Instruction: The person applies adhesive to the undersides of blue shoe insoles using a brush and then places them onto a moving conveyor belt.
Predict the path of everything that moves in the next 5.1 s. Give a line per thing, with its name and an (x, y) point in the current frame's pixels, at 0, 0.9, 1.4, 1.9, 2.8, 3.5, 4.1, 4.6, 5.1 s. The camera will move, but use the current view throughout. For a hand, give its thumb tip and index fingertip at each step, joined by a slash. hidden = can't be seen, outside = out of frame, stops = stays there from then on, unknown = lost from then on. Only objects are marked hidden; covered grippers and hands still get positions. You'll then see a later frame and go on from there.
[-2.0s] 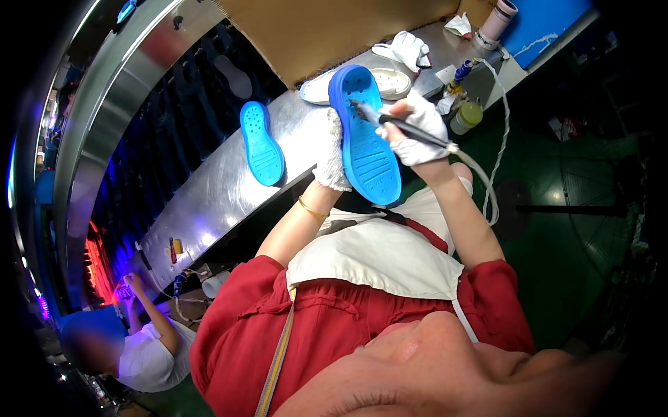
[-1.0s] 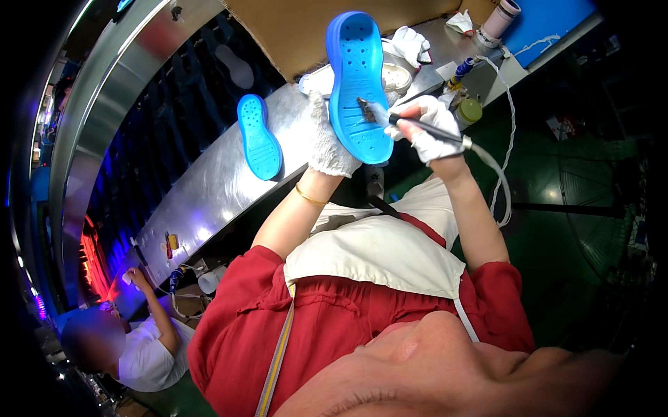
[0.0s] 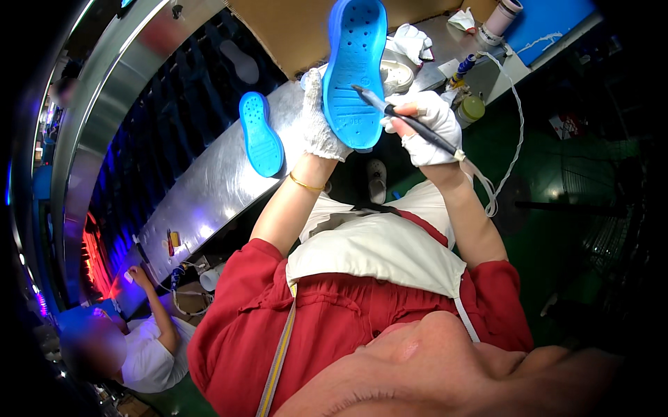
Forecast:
blue shoe insole: (354, 73) (368, 92) (358, 88) (353, 79) (363, 61) (387, 102) (375, 90) (369, 90) (352, 104)
black-handled glue brush with hose: (405, 120) (417, 99) (394, 133) (411, 122) (403, 135) (420, 126) (418, 127) (419, 153) (394, 140)
left hand: (307, 73)/(353, 63) (327, 81)/(379, 75) (323, 82)/(363, 74) (314, 78)/(349, 68) (322, 50)/(360, 57) (365, 72)/(381, 78) (346, 65)/(378, 71) (333, 77)/(364, 76) (314, 91)/(349, 84)
right hand: (396, 121)/(401, 111) (427, 97)/(425, 91) (387, 136)/(389, 126) (406, 122)/(403, 114) (396, 147)/(395, 140) (411, 140)/(411, 132) (417, 134)/(414, 131) (401, 152)/(397, 145) (381, 143)/(381, 144)

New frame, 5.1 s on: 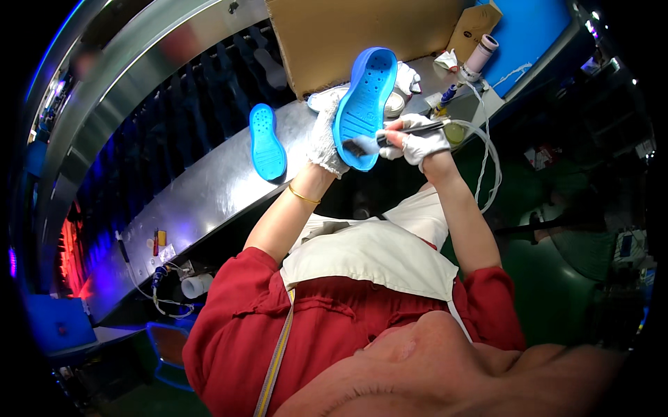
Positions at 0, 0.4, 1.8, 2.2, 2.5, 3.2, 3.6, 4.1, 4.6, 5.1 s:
blue shoe insole: (364, 107) (359, 109) outside hidden hidden hidden hidden hidden hidden hidden
blue shoe insole: (267, 142) (267, 142) (267, 142) (267, 142) (267, 145) (315, 175) (339, 153) (338, 153) (341, 161) (319, 119)
black-handled glue brush with hose: (397, 134) (393, 129) (488, 110) (444, 111) (406, 102) (364, 132) (372, 104) (357, 128) (378, 150) (367, 144)
left hand: (336, 93)/(363, 92) (333, 95)/(357, 94) outside (296, 164)/(290, 128) (265, 184)/(270, 171) (274, 117)/(310, 113) (289, 117)/(336, 107) (291, 116)/(331, 112) (302, 130)/(345, 136) (295, 111)/(341, 103)
right hand: (387, 135)/(386, 138) (383, 126)/(383, 127) (488, 112)/(494, 108) (435, 111)/(444, 103) (403, 108)/(407, 97) (356, 136)/(359, 124) (359, 106)/(366, 100) (346, 130)/(349, 116) (369, 154)/(372, 146) (363, 145)/(363, 137)

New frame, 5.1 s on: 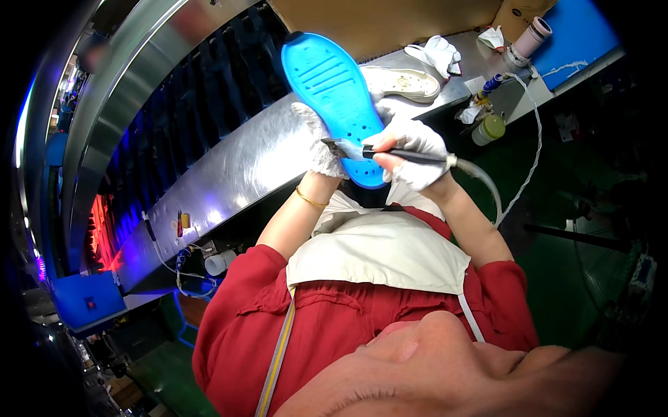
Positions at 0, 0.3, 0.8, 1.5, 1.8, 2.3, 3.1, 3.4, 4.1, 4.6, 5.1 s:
blue shoe insole: (340, 107) (317, 90) (317, 73) (365, 95) (358, 101) (340, 88) (368, 131) (359, 120) (343, 106) (346, 70) (335, 65)
black-handled glue brush with hose: (388, 153) (388, 148) (396, 133) (392, 139) (393, 123) (404, 117) (400, 124) (391, 139) (400, 129) (402, 134) (383, 146)
left hand: (309, 105)/(366, 91) (273, 102)/(333, 63) (262, 99)/(341, 54) (355, 59)/(377, 79) (357, 61)/(371, 75) (319, 57)/(348, 70) (333, 106)/(375, 104) (324, 99)/(363, 93) (294, 90)/(345, 70) (296, 91)/(351, 65) (287, 81)/(340, 59)
right hand: (384, 154)/(384, 146) (383, 150)/(383, 143) (389, 143)/(391, 132) (381, 154)/(382, 145) (382, 139)/(384, 130) (393, 128)/(396, 121) (388, 120)/(393, 105) (374, 145)/(377, 129) (386, 132)/(386, 127) (387, 140)/(388, 135) (377, 148)/(377, 141)

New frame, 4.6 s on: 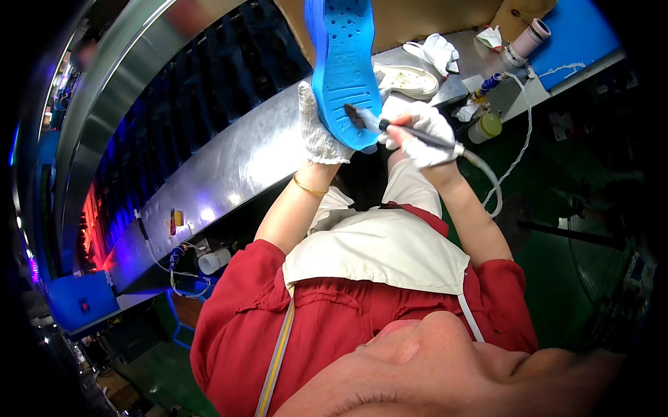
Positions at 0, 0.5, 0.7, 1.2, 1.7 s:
blue shoe insole: (344, 65) (333, 59) (338, 59) (362, 59) (384, 84)
black-handled glue brush with hose: (402, 130) (383, 143) (388, 132) (388, 125) (397, 124)
left hand: (293, 86)/(350, 60) (284, 76)/(338, 54) (284, 69)/(335, 52) (310, 54)/(344, 56) (350, 55)/(370, 68)

